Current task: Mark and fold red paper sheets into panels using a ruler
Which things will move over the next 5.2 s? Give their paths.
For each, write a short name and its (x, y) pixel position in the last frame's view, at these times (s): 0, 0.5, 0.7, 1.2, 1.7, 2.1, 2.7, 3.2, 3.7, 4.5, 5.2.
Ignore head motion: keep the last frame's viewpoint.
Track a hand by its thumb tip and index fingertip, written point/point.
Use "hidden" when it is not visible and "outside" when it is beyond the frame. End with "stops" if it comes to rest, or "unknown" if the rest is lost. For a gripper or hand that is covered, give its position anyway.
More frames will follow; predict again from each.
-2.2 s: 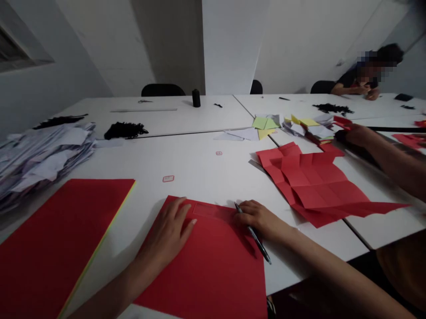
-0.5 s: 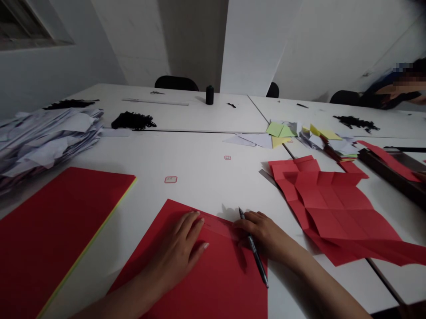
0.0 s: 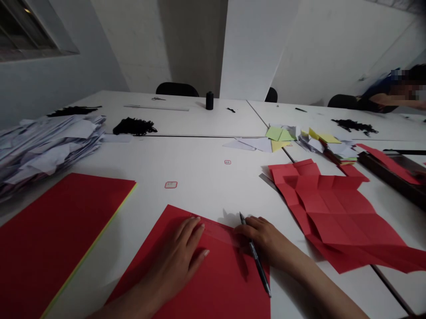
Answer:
clear plastic ruler: (229, 236) (230, 236) (231, 235) (232, 235) (233, 236) (232, 236) (232, 235) (232, 235) (233, 236) (233, 235) (240, 239)
black pen: (256, 255) (256, 253) (257, 252) (257, 250) (257, 251) (257, 251) (257, 251) (257, 251) (257, 250) (257, 250) (246, 204)

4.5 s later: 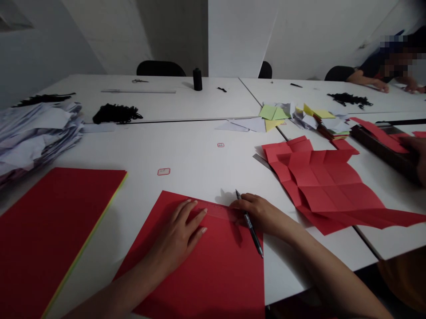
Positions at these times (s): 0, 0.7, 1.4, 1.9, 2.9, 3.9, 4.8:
flat red paper sheet: (202, 261) (202, 261) (202, 261) (202, 261) (202, 261) (159, 267) (159, 260)
clear plastic ruler: (227, 214) (234, 216) (235, 215) (235, 215) (238, 216) (228, 216) (226, 214)
black pen: (250, 224) (237, 184) (234, 184) (233, 184) (278, 166) (238, 228) (241, 224)
right hand: (237, 218)/(230, 211) (217, 190)/(219, 194) (216, 194)/(225, 197) (216, 194)/(224, 197) (255, 158)/(247, 159) (223, 220)/(211, 218) (227, 216)/(213, 211)

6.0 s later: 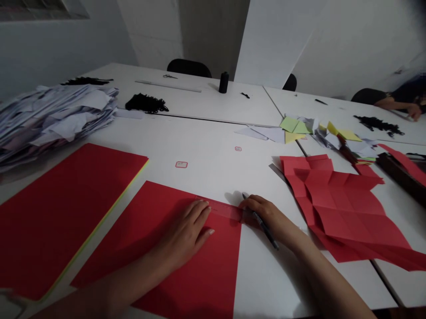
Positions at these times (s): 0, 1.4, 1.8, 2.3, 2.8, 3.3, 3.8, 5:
black pen: (261, 222) (262, 221) (261, 220) (261, 220) (262, 219) (265, 212) (246, 185) (245, 186)
right hand: (247, 216)/(240, 213) (248, 214)/(240, 211) (247, 215)/(239, 211) (247, 214)/(239, 210) (246, 214)/(240, 210) (248, 204)/(240, 204) (223, 192)/(232, 196) (226, 194)/(235, 198)

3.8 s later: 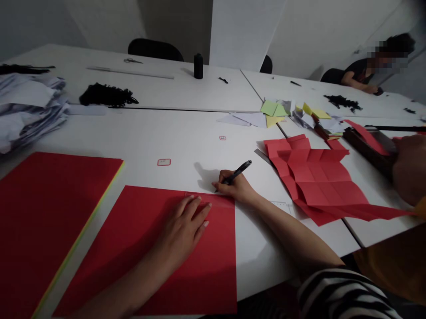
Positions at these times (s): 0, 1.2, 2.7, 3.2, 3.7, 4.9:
flat red paper sheet: (160, 248) (160, 248) (179, 275) (170, 268) (165, 247) (165, 247)
clear plastic ruler: (233, 203) (233, 203) (218, 206) (238, 177) (238, 176) (234, 212)
black pen: (234, 175) (233, 176) (243, 227) (256, 198) (255, 200) (245, 222)
left hand: (205, 221)/(210, 207) (206, 221)/(210, 205) (146, 244)/(142, 222) (187, 225)/(186, 207) (209, 231)/(210, 233) (211, 229)/(221, 220)
right hand: (211, 186)/(221, 189) (215, 187)/(224, 190) (245, 210)/(226, 207) (258, 189)/(246, 176) (259, 190)/(245, 178) (238, 216)/(224, 206)

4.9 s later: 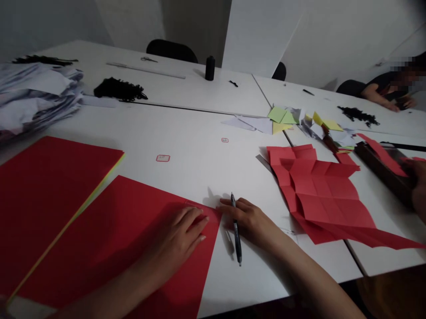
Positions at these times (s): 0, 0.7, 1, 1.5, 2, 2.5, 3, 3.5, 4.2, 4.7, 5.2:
clear plastic ruler: (226, 217) (233, 216) (232, 217) (234, 216) (233, 219) (234, 217) (236, 213) (236, 224) (236, 220) (230, 219) (223, 219)
black pen: (236, 229) (239, 222) (240, 222) (241, 222) (242, 224) (242, 222) (247, 190) (256, 190) (231, 173) (216, 180) (216, 186)
left hand: (199, 232)/(211, 223) (206, 238)/(215, 221) (205, 235)/(214, 218) (203, 233)/(215, 219) (204, 233)/(215, 218) (204, 234)/(215, 218) (205, 228)/(216, 213) (204, 234)/(212, 221) (204, 233)/(214, 221) (204, 233)/(214, 222) (207, 236)/(214, 222)
right hand: (230, 222)/(216, 210) (231, 219)/(224, 205) (231, 220)/(224, 206) (234, 219)/(224, 206) (234, 220)/(224, 206) (234, 221)/(224, 206) (245, 183)/(242, 182) (230, 186)/(226, 189) (210, 175)/(212, 183) (193, 195)/(201, 192) (195, 195)/(209, 197)

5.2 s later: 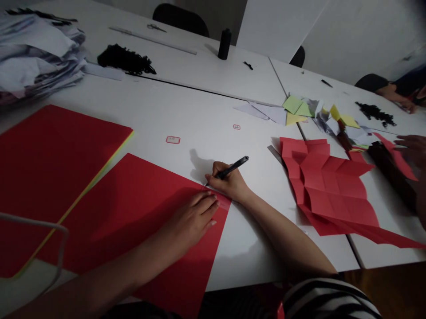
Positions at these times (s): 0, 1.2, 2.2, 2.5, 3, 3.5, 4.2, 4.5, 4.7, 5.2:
flat red paper sheet: (146, 226) (146, 226) (146, 226) (149, 242) (169, 230) stops
clear plastic ruler: (232, 203) (232, 203) (230, 208) (229, 213) (220, 198) (220, 196) (221, 188) (224, 191) (229, 197) (233, 200)
black pen: (228, 170) (228, 171) (251, 235) (238, 235) (238, 215) (236, 215) (245, 198) (248, 205) (251, 205) (255, 207)
left hand: (216, 217)/(223, 206) (215, 218)/(222, 205) (198, 209)/(208, 200) (178, 207)/(184, 195) (197, 202)/(197, 189) (173, 168)/(180, 164) (200, 204)/(202, 186) (206, 216)/(205, 194) (210, 223)/(210, 199) (210, 224)/(214, 200)
right hand: (206, 178)/(220, 181) (206, 178)/(220, 181) (238, 221)/(224, 215) (225, 222)/(212, 216) (226, 206)/(212, 203) (225, 205)/(211, 202) (229, 193)/(223, 185) (234, 197)/(227, 191) (239, 201)/(233, 195) (245, 206)/(239, 197)

